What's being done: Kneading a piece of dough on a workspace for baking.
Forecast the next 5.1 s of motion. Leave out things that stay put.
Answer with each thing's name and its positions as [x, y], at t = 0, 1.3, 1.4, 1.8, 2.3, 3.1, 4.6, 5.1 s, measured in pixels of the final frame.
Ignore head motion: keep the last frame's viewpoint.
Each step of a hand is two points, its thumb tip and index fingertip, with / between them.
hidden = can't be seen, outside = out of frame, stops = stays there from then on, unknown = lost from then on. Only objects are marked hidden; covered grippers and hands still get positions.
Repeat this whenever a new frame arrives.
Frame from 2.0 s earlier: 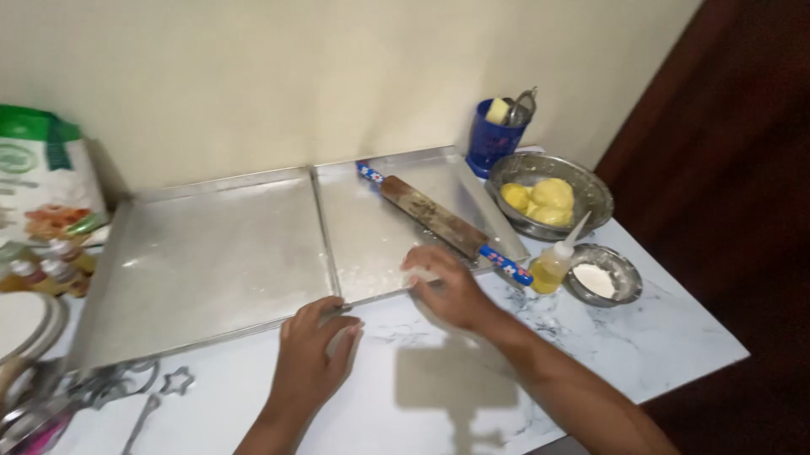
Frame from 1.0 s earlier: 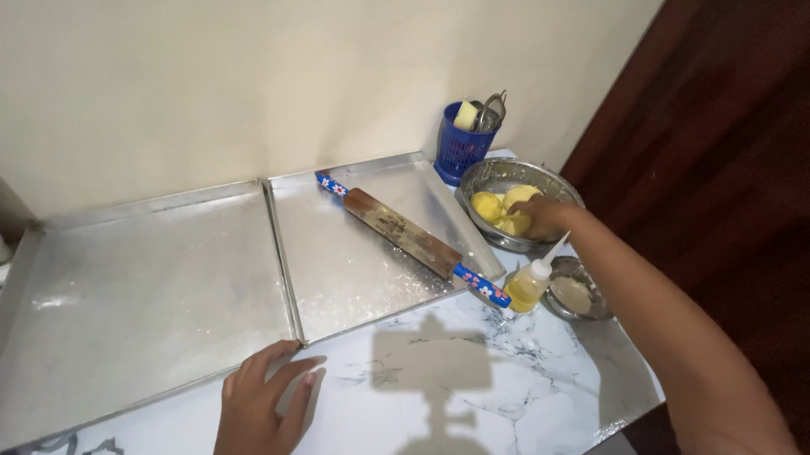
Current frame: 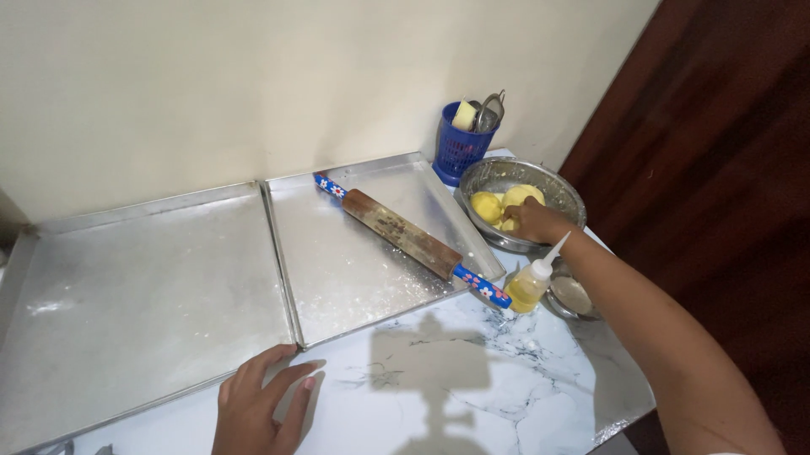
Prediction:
right hand: [506, 236]/[503, 218] [516, 217]/[514, 202] [520, 215]/[515, 203] [523, 206]/[523, 197] [516, 238]/[506, 221] [508, 233]/[507, 212] [524, 239]/[503, 231] [519, 236]/[514, 231]

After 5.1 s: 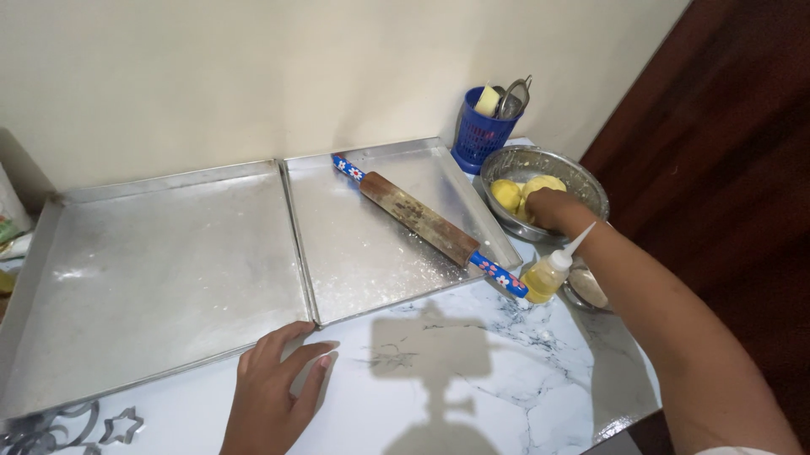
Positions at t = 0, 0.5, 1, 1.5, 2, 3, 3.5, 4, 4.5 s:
piece of yellow dough: [526, 214] [524, 215] [525, 213] [532, 210] [533, 211] [542, 196] [534, 203] [527, 207] [539, 193]
right hand: [536, 225]/[530, 220] [533, 220]/[525, 217] [532, 221]/[525, 216] [537, 223]/[541, 197] [537, 223]/[558, 196] [532, 189]/[540, 182] [537, 215]/[534, 191] [528, 219]/[523, 195] [533, 207]/[546, 193]

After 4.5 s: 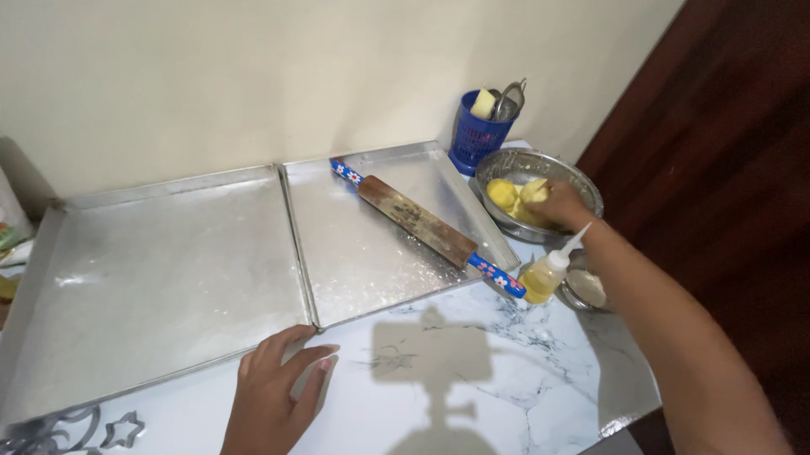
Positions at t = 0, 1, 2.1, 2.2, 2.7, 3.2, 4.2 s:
piece of yellow dough: [534, 193] [547, 180] [550, 132] [508, 165] [324, 366] [314, 373] [335, 386]
left hand: [326, 363]/[330, 350] [323, 361]/[330, 345] [202, 337]/[200, 318] [201, 329]/[198, 311] [196, 338]/[194, 319] [210, 341]/[210, 322] [219, 342]/[222, 324]
right hand: [528, 208]/[541, 193] [556, 169]/[554, 171] [559, 129]/[566, 105] [519, 158]/[521, 129] [327, 394]/[306, 356] [325, 407]/[306, 374] [362, 388]/[336, 366]

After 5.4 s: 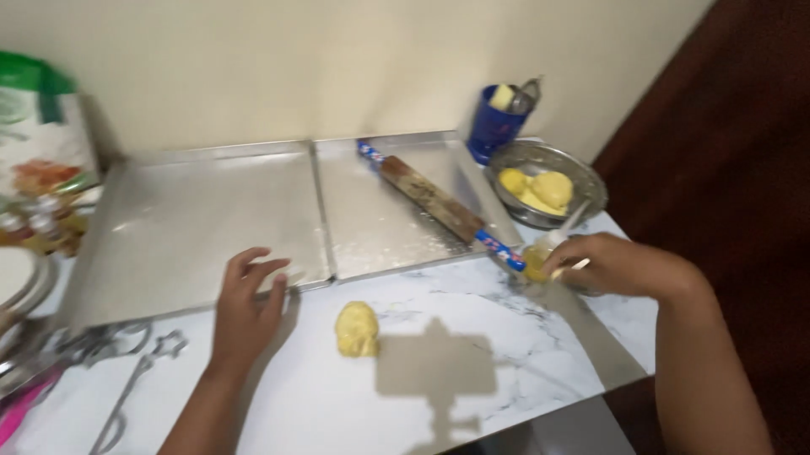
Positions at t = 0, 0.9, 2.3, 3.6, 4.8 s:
left hand: [284, 278]/[285, 264] [299, 274]/[301, 259] [296, 278]/[297, 263] [265, 268]/[265, 253] [276, 271]/[280, 257]
right hand: [557, 281]/[538, 273] [588, 260]/[578, 255] [619, 228]/[612, 220] [323, 326]/[305, 325] [393, 316]/[377, 308]

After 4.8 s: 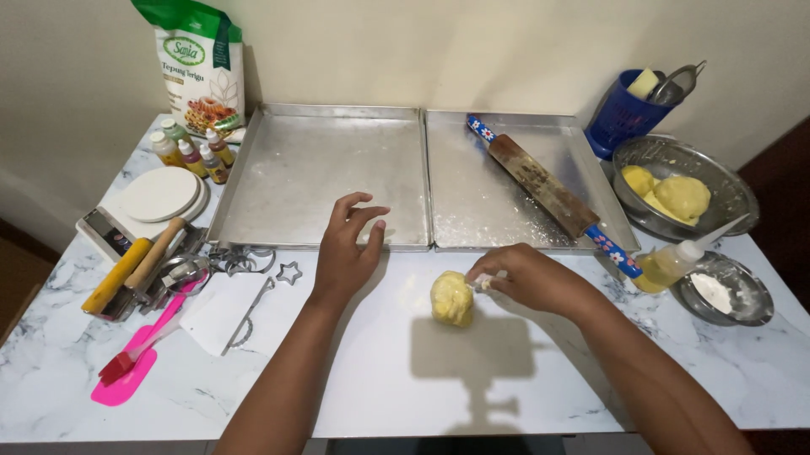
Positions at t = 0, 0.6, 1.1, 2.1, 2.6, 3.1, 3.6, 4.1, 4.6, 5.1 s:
piece of yellow dough: [452, 298] [448, 302] [449, 309] [506, 298] [504, 291] [442, 291] [417, 279] [428, 285] [401, 282] [422, 281]
right hand: [482, 288]/[467, 277] [455, 318]/[432, 278] [456, 332]/[434, 297] [520, 326]/[498, 278] [494, 316]/[502, 268] [432, 307]/[431, 276] [419, 299]/[406, 262] [439, 308]/[418, 262] [413, 295]/[397, 259] [435, 301]/[410, 258]

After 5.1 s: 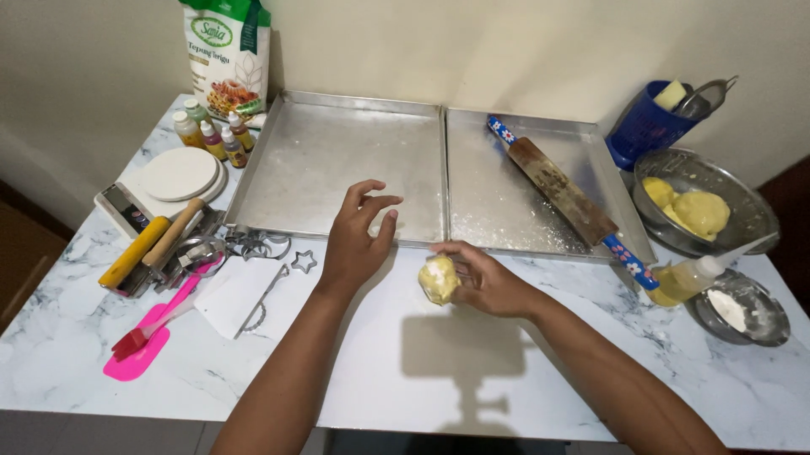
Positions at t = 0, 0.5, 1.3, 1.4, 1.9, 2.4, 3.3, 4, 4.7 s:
piece of yellow dough: [438, 278] [446, 296] [448, 282] [450, 285] [454, 281] [441, 284] [438, 286] [446, 287] [442, 293]
right hand: [451, 298]/[428, 254] [459, 309]/[448, 263] [445, 303]/[437, 257] [449, 309]/[438, 259] [471, 298]/[454, 253] [449, 291]/[433, 257] [452, 290]/[442, 272] [461, 279]/[446, 270] [456, 295]/[423, 280]

